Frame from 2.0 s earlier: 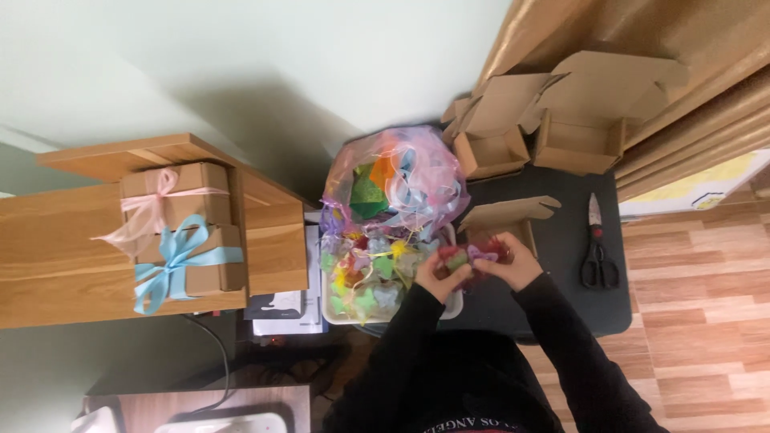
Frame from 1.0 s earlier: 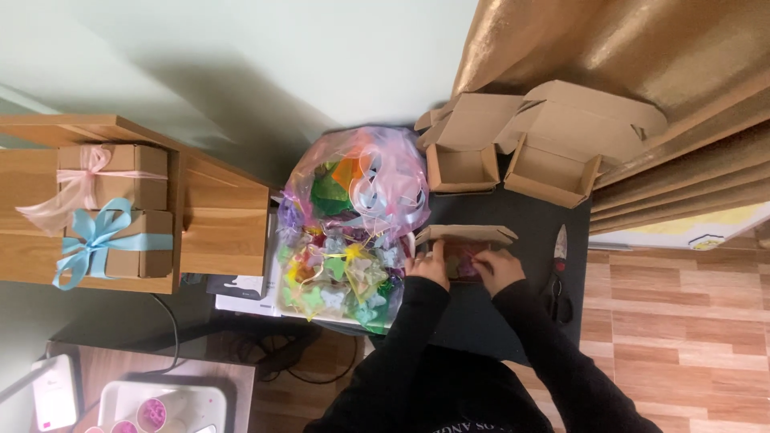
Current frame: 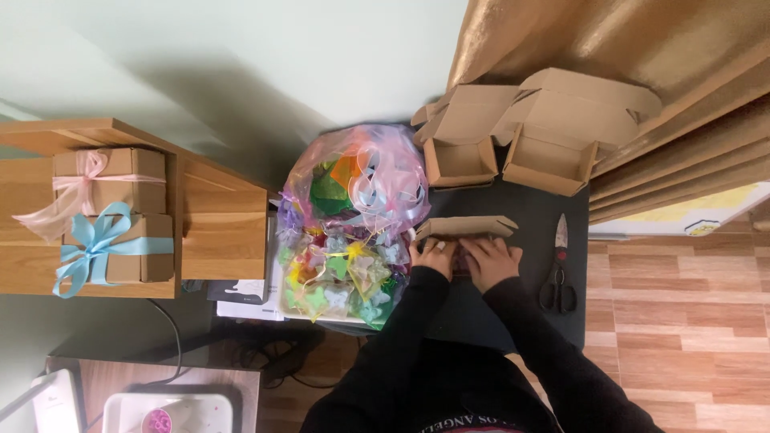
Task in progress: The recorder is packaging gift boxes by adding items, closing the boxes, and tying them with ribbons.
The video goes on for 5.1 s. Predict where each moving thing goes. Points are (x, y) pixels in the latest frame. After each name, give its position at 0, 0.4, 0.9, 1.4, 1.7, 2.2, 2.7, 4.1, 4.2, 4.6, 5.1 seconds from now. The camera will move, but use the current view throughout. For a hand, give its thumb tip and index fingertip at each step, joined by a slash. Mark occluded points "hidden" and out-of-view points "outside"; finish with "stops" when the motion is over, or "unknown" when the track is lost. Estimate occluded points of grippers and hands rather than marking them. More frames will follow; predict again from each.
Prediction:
yellow organza pouch with butterfly shapes: (367, 271) (367, 271) (367, 271) (367, 271) (367, 271) (364, 257) (377, 258) (457, 244) stops
left hand: (450, 254)/(453, 240) (458, 261)/(454, 241) (455, 281)/(451, 240) (455, 282)/(449, 244) (401, 269)/(393, 257) (328, 271)/(316, 258) (354, 271)/(344, 251) (443, 248)/(436, 233) (440, 247)/(436, 235) (439, 266)/(439, 253) (442, 267)/(440, 259)
right hand: (469, 258)/(463, 242) (472, 258)/(467, 241) (466, 271)/(466, 243) (470, 263)/(473, 242) (444, 265)/(445, 251) (363, 280)/(363, 240) (387, 274)/(388, 241) (471, 249)/(470, 240) (472, 250)/(471, 242) (471, 271)/(464, 261) (455, 286)/(449, 271)

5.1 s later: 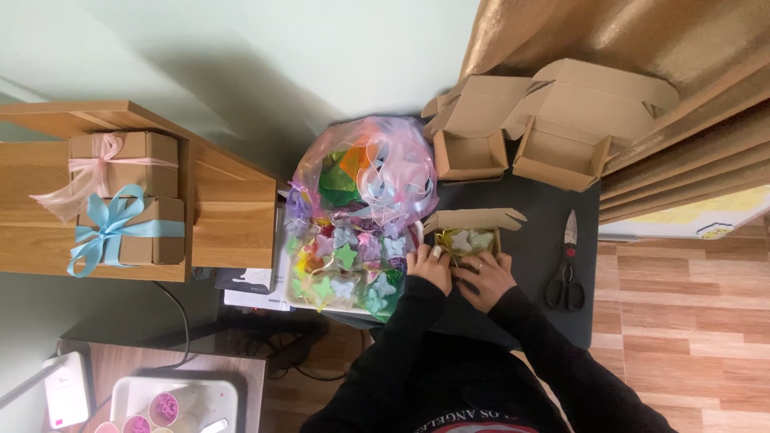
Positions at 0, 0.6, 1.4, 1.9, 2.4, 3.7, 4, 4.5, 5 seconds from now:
small brown cardboard box: (468, 239) (468, 239) (468, 239) (470, 242) (468, 249) (471, 260) (475, 257) (480, 269) (479, 269)
left hand: (447, 266)/(446, 258) (459, 251)/(451, 238) (452, 255)/(450, 232) (457, 258)/(421, 221) (463, 277)/(428, 229) (462, 266)/(446, 233) (469, 281)/(455, 242) (473, 298)/(465, 251) (472, 294)/(425, 229)
right hand: (461, 285)/(455, 270) (478, 258)/(477, 247) (478, 255)/(479, 240) (505, 236)/(513, 216) (506, 248)/(505, 227) (494, 290)/(495, 236) (491, 280)/(494, 246) (496, 296)/(499, 254) (493, 297)/(495, 258)

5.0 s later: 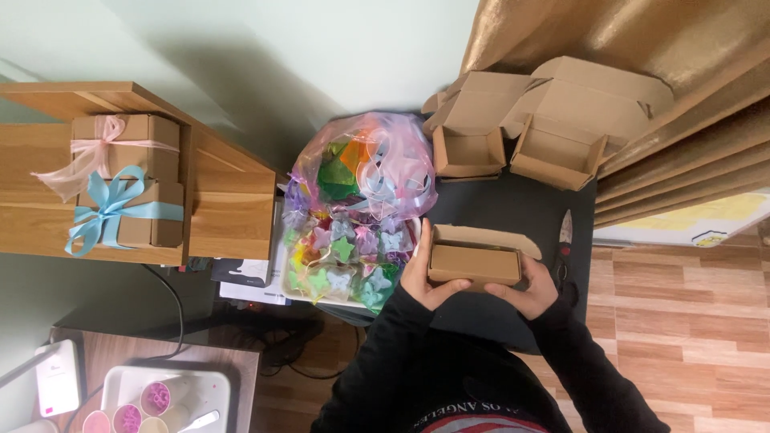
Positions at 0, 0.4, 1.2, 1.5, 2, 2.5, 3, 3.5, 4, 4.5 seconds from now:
small brown cardboard box: (475, 260) (474, 263) (469, 263) (466, 264) (457, 267) (455, 265) (464, 254) stops
left hand: (468, 284)/(423, 219) (467, 288)/(427, 218) (428, 255)/(425, 217) (419, 245)/(419, 219) (416, 244)/(411, 221) (418, 241)/(399, 228) (416, 247)/(408, 205) (428, 263)/(419, 212) (450, 279)/(425, 218) (449, 280)/(422, 226)
right hand: (488, 288)/(491, 251) (487, 290)/(492, 254) (482, 289)/(488, 254) (480, 291)/(486, 257) (468, 293)/(480, 250) (461, 291)/(475, 249) (471, 282)/(484, 253) (479, 283)/(488, 251) (481, 284)/(488, 247) (520, 247)/(514, 236)

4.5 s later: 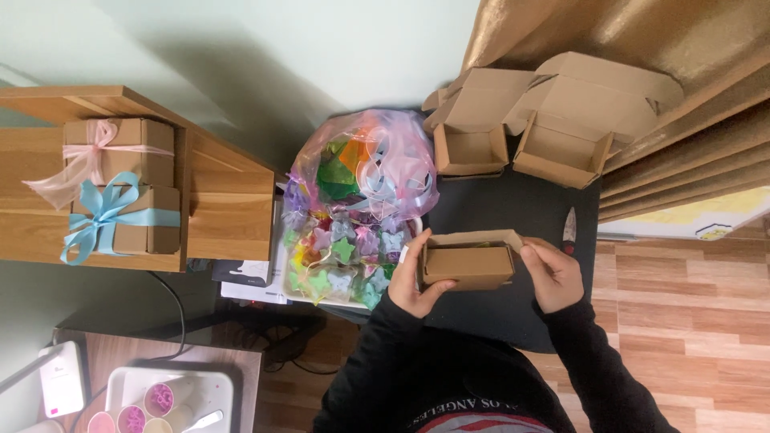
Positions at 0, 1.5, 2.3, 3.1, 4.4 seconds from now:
left hand: (454, 285)/(426, 230) (454, 283)/(432, 232) (468, 268)/(433, 221) (427, 245)/(429, 237) (431, 241)/(417, 220)
right hand: (526, 251)/(519, 239) (521, 241)/(514, 217) (509, 264)/(530, 234) (491, 274)/(530, 235) (474, 281)/(494, 244)

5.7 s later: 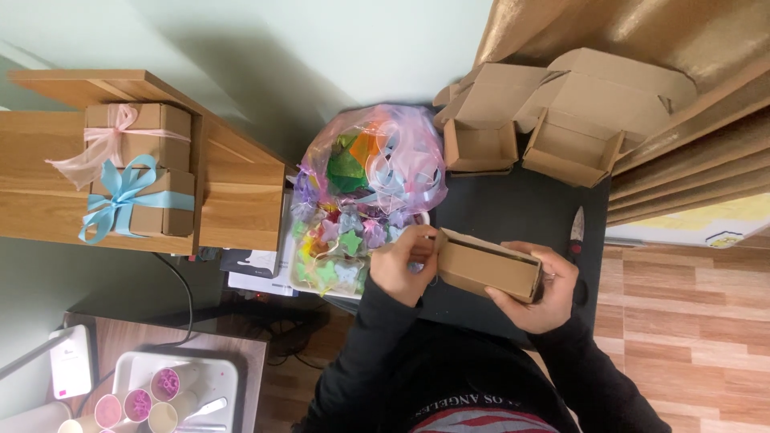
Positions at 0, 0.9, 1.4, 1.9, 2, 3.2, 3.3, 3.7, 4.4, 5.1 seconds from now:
small brown cardboard box: (487, 268) (501, 276) (502, 278) (493, 257) (490, 249) (456, 218) stops
pink translucent plastic bag of ribbons: (374, 161) (374, 161) (374, 161) (374, 161) (374, 161) (374, 161) (374, 161) (386, 153) (381, 147) (394, 155)
left hand: (433, 254)/(431, 231) (479, 296)/(460, 234) (480, 295)/(459, 262) (481, 293)/(476, 275) (486, 295)/(477, 261) (413, 199)/(414, 176) (418, 204)/(419, 184) (395, 179)/(396, 171) (399, 181)/(409, 162) (402, 180)/(404, 170)
right hand: (490, 287)/(534, 253) (513, 283)/(558, 247) (515, 289)/(555, 266) (523, 252)/(516, 226) (516, 254)/(518, 224) (402, 197)/(393, 180) (391, 188)/(383, 171) (419, 181)/(432, 162) (420, 170)/(423, 157) (417, 178)/(427, 185)

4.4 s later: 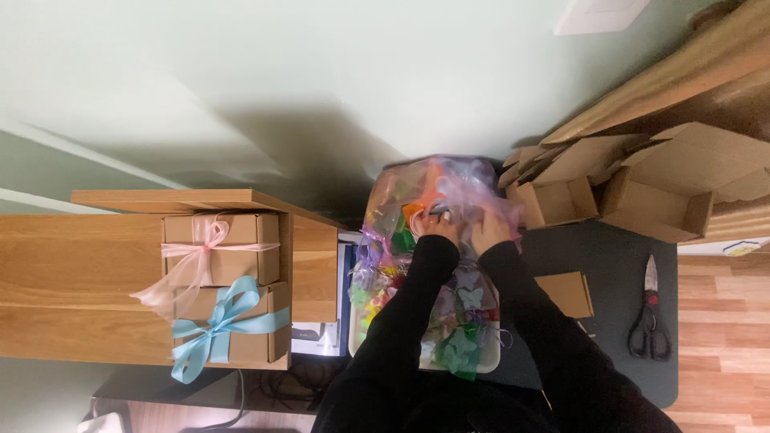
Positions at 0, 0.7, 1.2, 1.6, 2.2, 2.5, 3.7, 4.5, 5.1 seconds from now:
pink translucent plastic bag of ribbons: (440, 201) (448, 205) (448, 204) (443, 205) (448, 208) (451, 219) (453, 208) (456, 213) (458, 217)
left hand: (454, 230)/(462, 210) (454, 227)/(454, 215) (459, 246)/(457, 232) (406, 230)/(399, 203) (399, 215)/(405, 196) (422, 246)/(421, 242) (447, 235)/(442, 222) (458, 245)/(450, 218) (462, 255)/(446, 232)
right hand: (480, 221)/(481, 206) (471, 225)/(479, 230) (454, 221)/(446, 201) (460, 245)/(451, 227) (488, 233)/(496, 224) (441, 238)/(436, 227) (473, 234)/(464, 223) (476, 240)/(475, 221) (478, 255)/(477, 250)

